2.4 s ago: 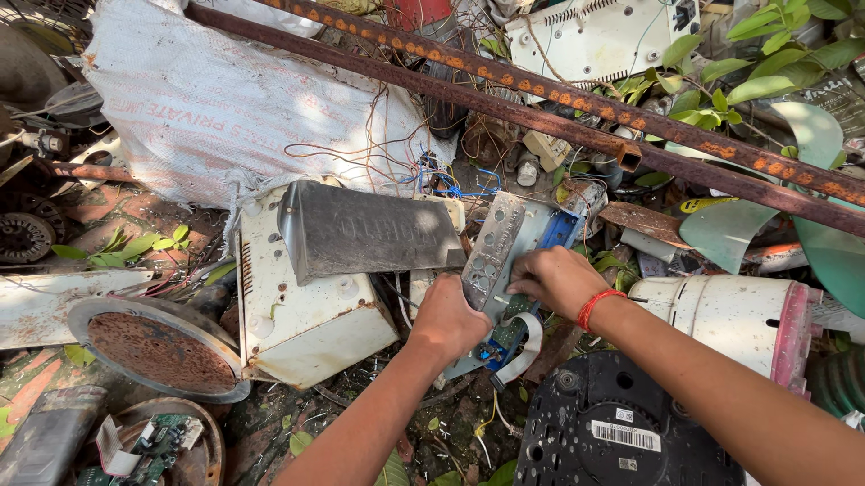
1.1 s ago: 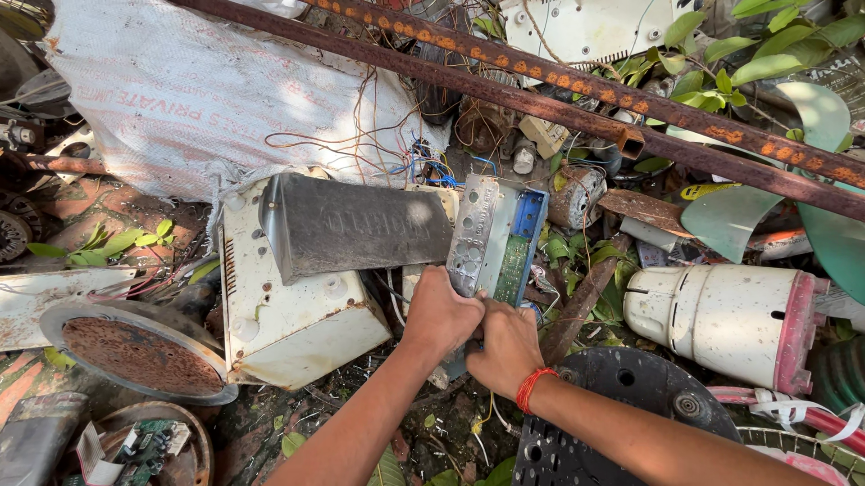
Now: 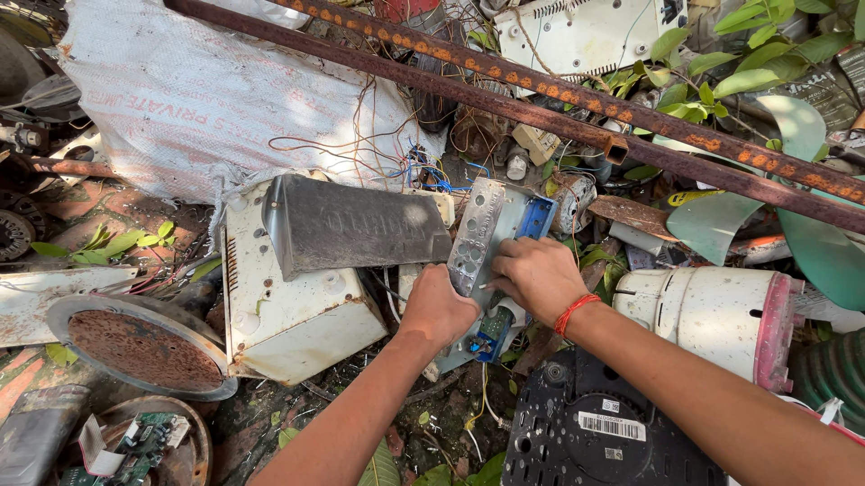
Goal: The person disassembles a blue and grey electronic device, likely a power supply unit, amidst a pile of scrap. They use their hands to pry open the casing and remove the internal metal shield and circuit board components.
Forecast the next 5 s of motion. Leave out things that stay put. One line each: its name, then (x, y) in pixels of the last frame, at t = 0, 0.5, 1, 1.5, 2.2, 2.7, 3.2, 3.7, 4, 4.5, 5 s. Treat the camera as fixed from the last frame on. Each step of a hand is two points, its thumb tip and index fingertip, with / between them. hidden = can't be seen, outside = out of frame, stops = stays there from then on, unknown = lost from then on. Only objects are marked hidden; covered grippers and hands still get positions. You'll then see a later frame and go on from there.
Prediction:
blue and grey electronic device casing with circuit board: (492, 273) (494, 273) (490, 271) (489, 270) (505, 275) (513, 277) (513, 276) (512, 275) (504, 274) stops
right hand: (495, 287)/(501, 275) (498, 297)/(499, 281) (488, 298)/(501, 298) (491, 298)/(496, 293) (507, 299)/(511, 295) (503, 289)/(501, 310) (520, 305)/(521, 296) (499, 289)/(507, 303) (494, 291)/(506, 297) (493, 292)/(501, 292) (497, 295)/(511, 292)

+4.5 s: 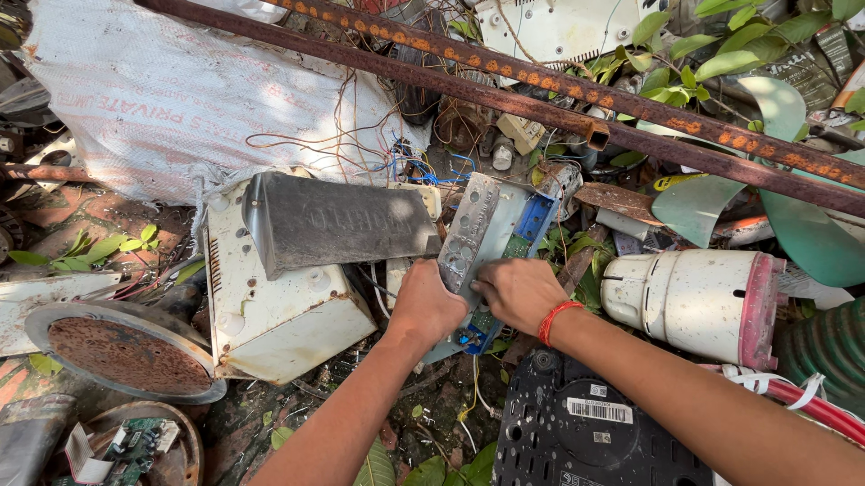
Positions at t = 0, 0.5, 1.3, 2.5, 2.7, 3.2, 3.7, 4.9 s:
left hand: (461, 292)/(448, 286) (472, 290)/(453, 291) (461, 292)/(451, 284) (445, 299)/(439, 289) (445, 298)/(439, 288) (449, 298)/(444, 289) (458, 300)/(445, 285) (453, 294)/(446, 287)
right hand: (478, 286)/(487, 286) (483, 290)/(496, 285) (481, 278)/(486, 299) (470, 288)/(483, 297) (471, 288)/(484, 296) (469, 292)/(479, 291) (495, 288)/(499, 286) (465, 356)/(465, 339)

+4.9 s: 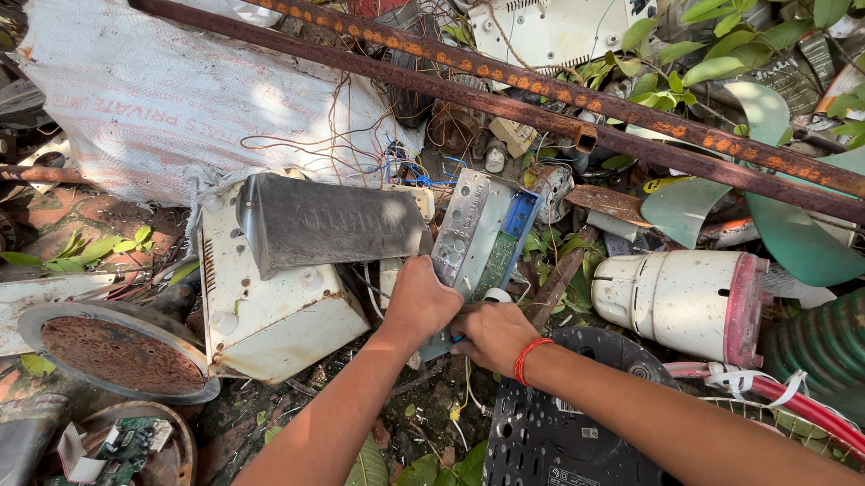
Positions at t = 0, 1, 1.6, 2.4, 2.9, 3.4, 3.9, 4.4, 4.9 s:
blue and grey electronic device casing with circuit board: (472, 263) (465, 261) (463, 264) (455, 266) (458, 266) (448, 272) (446, 271) (444, 274) (450, 278)
left hand: (446, 291)/(439, 283) (442, 292)/(433, 283) (435, 289)/(426, 281) (429, 291)/(419, 282) (433, 294)/(426, 285) (421, 299)/(415, 293) (421, 299)/(412, 294) (420, 306)/(407, 295) (420, 312)/(404, 295)
right hand: (457, 351)/(457, 335) (454, 340)/(460, 328) (458, 335)/(460, 326) (413, 357)/(421, 351) (415, 353)/(424, 348) (415, 356)/(425, 350) (415, 362)/(425, 362) (411, 369)/(429, 362) (408, 363)/(423, 356)

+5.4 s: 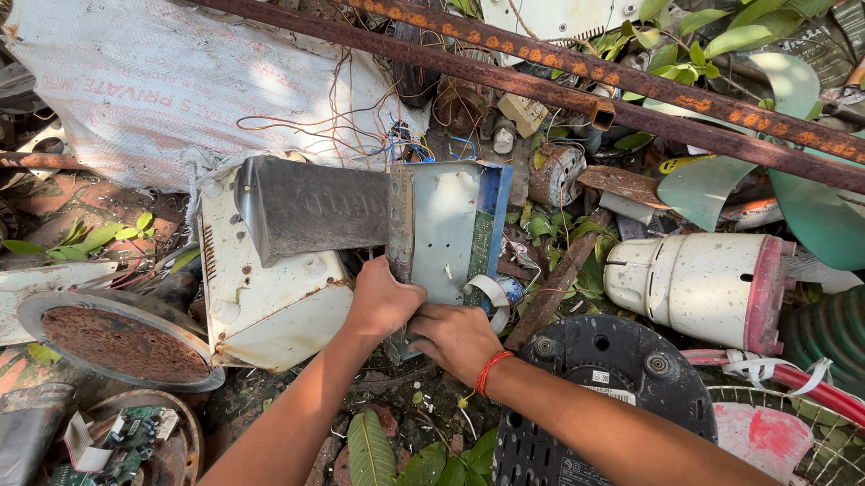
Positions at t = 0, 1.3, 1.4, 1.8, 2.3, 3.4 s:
blue and grey electronic device casing with circuit board: (442, 258) (445, 246) (445, 245) (444, 245) (440, 244) (371, 172)
left hand: (416, 284)/(414, 270) (414, 276)/(410, 271) (412, 275)/(411, 273) (413, 276)/(413, 274) (411, 270)/(404, 268) (317, 195)/(320, 193)
right hand: (417, 350)/(417, 336) (424, 323)/(420, 312) (426, 320)/(422, 312) (428, 320)/(427, 314) (415, 333)/(417, 320) (428, 248)/(423, 241)

